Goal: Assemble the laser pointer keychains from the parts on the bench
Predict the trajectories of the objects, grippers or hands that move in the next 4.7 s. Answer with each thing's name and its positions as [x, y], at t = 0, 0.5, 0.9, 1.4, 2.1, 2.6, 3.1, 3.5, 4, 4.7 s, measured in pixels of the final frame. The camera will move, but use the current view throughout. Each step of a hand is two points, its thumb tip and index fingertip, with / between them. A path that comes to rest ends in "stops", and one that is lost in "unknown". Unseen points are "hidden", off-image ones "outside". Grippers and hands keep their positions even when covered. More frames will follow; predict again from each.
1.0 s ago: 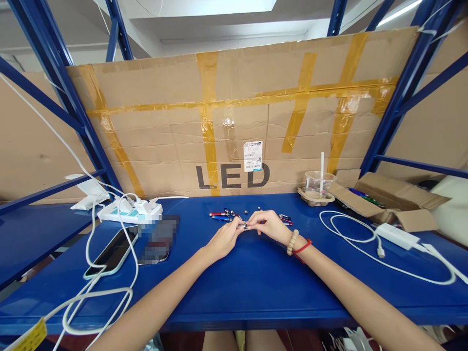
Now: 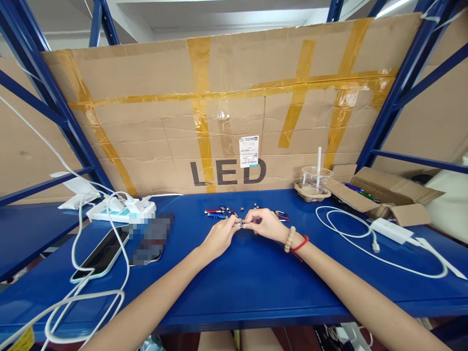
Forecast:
silver laser pointer body: [237, 221] [237, 222] [237, 220] [236, 221] [237, 220] [234, 216] [226, 212] [231, 218] [240, 226] [241, 223]
left hand: [239, 225]/[241, 227] [238, 224]/[240, 225] [237, 225]/[241, 223] [238, 223]/[242, 221] [238, 224]/[241, 222] [236, 219]/[239, 218] [229, 213]/[228, 217] [236, 218]/[233, 220] stops
right hand: [242, 225]/[247, 227] [242, 223]/[245, 225] [243, 222]/[246, 225] [242, 222]/[244, 224] [241, 222]/[244, 223] [242, 223]/[241, 217] [240, 231]/[239, 231] [240, 224]/[238, 223] [239, 229]/[239, 232] [238, 224]/[240, 231]

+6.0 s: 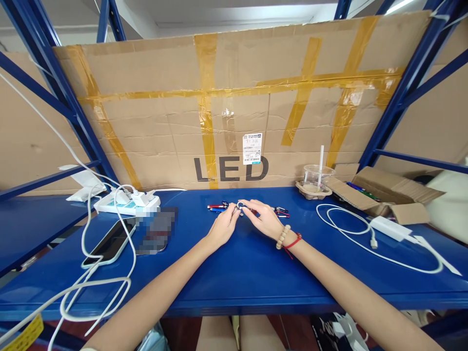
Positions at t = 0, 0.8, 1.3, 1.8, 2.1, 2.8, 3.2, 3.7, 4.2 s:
silver laser pointer body: [244, 207] [237, 213] [238, 212] [245, 214] stops
left hand: [239, 210]/[240, 214] [244, 216]/[241, 209] [239, 210]/[240, 210] [227, 201]/[230, 204] [226, 203]/[230, 205] [228, 202]/[235, 207] stops
right hand: [244, 209]/[238, 202] [242, 208]/[240, 220] [239, 209]/[245, 223] [239, 212]/[237, 219] [239, 214]/[237, 222] stops

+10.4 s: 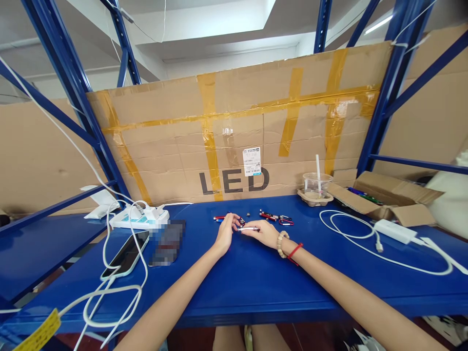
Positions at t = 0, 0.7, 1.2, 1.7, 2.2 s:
silver laser pointer body: [249, 229] [250, 227] [246, 231] [250, 228] [253, 221]
right hand: [242, 230]/[240, 232] [242, 227]/[243, 234] [244, 224]/[248, 235] [244, 225]/[243, 231] [254, 219]/[254, 223]

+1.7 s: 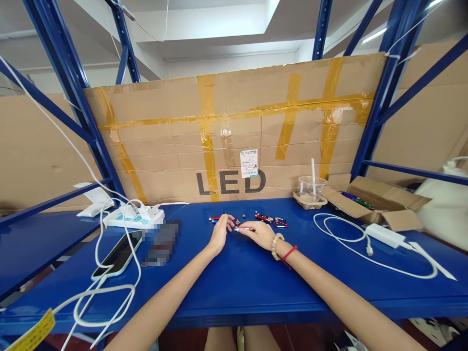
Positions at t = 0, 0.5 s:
right hand: [239, 227]/[238, 232] [249, 220]/[249, 225]

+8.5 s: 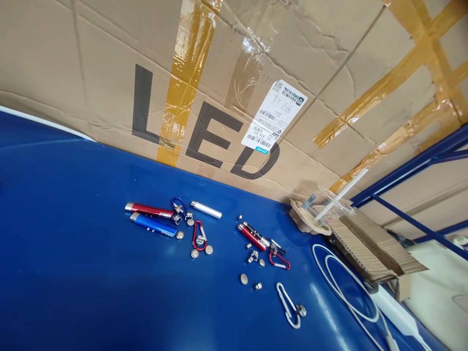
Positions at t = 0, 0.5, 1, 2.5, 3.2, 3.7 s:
dark blue laser pointer body: hidden hidden hidden [266, 316] [244, 266] [250, 288]
silver button battery: [257, 287] [257, 287] [257, 287] [256, 263] [238, 244] hidden

